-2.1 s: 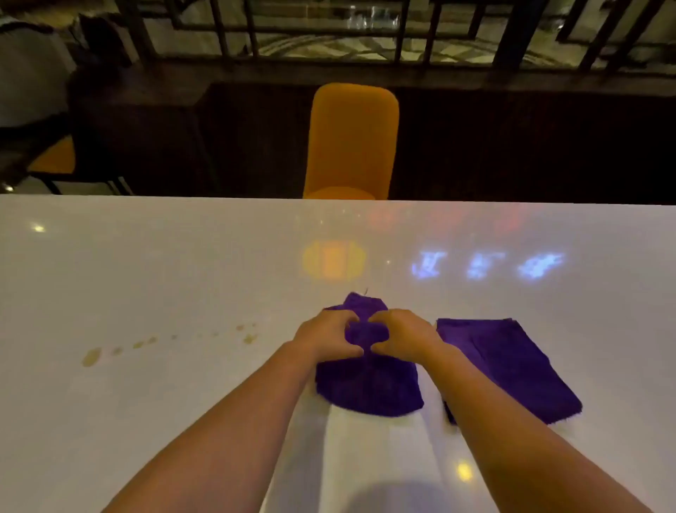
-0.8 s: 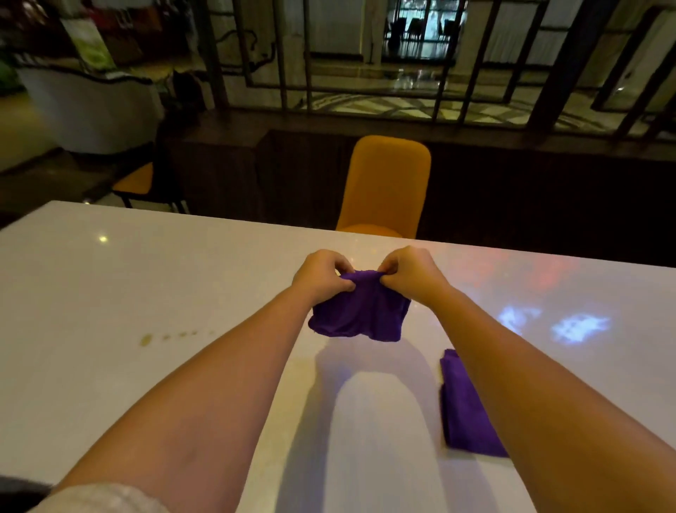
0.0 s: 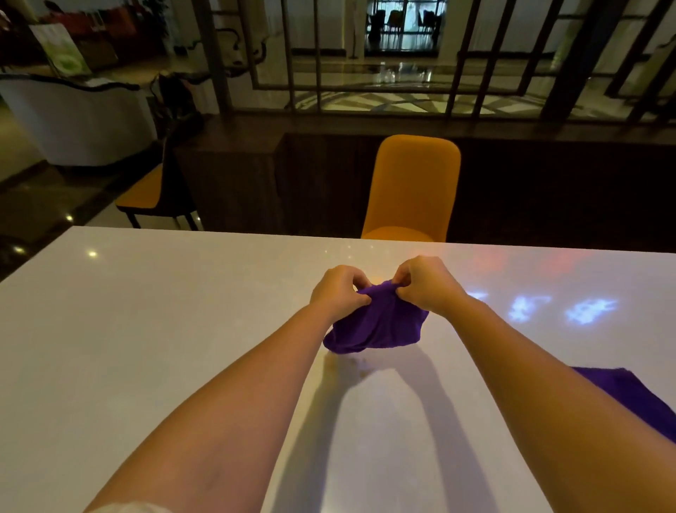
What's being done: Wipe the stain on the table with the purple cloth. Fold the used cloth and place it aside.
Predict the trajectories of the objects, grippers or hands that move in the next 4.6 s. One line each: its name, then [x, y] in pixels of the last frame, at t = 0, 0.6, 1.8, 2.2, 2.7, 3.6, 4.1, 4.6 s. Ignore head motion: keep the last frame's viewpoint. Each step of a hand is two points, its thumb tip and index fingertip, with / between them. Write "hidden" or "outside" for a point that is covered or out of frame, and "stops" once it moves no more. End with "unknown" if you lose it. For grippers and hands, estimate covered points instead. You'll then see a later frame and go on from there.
dark purple cloth: [378, 318] [348, 350] [293, 359] [252, 397] [283, 347] [290, 349] [288, 272] [411, 269]
left hand: [370, 299]/[371, 295] [314, 332]/[309, 308] [198, 355]/[196, 333] [196, 355]/[195, 332] [213, 339]/[205, 317] [272, 336]/[285, 328] [275, 249]/[283, 238] [414, 240]/[413, 222]
right hand: [398, 291]/[391, 287] [354, 331]/[369, 309] [256, 347]/[275, 330] [228, 404]/[240, 373] [310, 324]/[320, 304] [311, 334]/[304, 334] [313, 244]/[309, 237] [459, 235]/[454, 227]

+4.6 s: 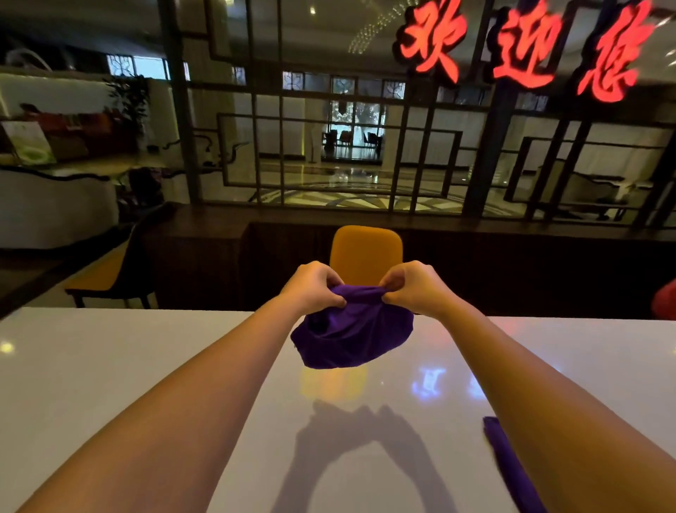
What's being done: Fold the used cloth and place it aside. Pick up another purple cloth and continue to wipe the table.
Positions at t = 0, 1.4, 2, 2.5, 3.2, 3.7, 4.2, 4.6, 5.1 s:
dark purple cloth: [353, 327] [424, 475] stops
purple cloth: [512, 467] [512, 467] [534, 479] [520, 419] [364, 356] [325, 421] [320, 462] [302, 453] [291, 468]
left hand: [353, 302]/[352, 290] [526, 439]/[509, 409] [526, 463]/[521, 446] [508, 403]/[503, 395] [343, 342]/[341, 331] [299, 400]/[302, 393] [250, 414]/[249, 400] [124, 452]/[128, 429] [115, 461]/[124, 432]
right hand: [385, 298]/[381, 292] [561, 446]/[550, 421] [563, 467]/[555, 455] [548, 400]/[540, 392] [381, 332]/[377, 324] [343, 394]/[341, 387] [326, 411]/[342, 392] [255, 428]/[294, 410] [256, 451]/[291, 426]

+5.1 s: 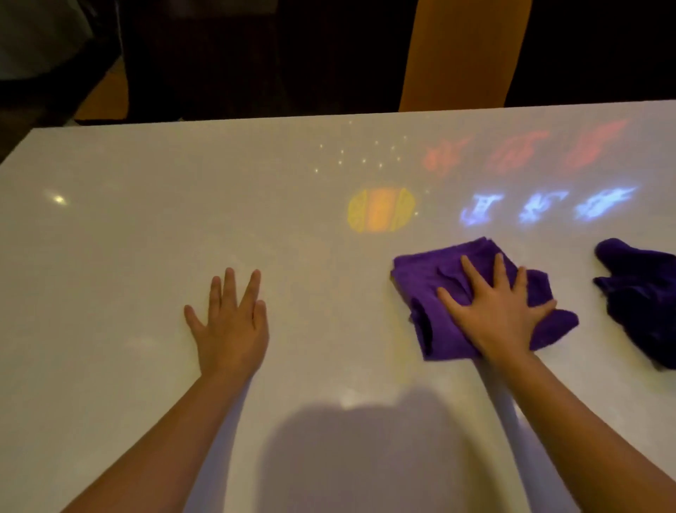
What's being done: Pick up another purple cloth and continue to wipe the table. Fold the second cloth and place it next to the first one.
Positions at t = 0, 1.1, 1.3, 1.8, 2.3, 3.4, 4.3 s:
purple cloth: [475, 300] [388, 308] [380, 311] [396, 319] [479, 174] outside outside
left hand: [256, 301]/[251, 270] [270, 289]/[239, 254] [340, 286]/[323, 231] [375, 307]/[383, 295] [439, 133]/[439, 117] outside outside
right hand: [440, 286]/[470, 255] [380, 281]/[408, 245] [414, 298]/[419, 254] [423, 305]/[419, 300] [514, 126]/[502, 116] outside outside

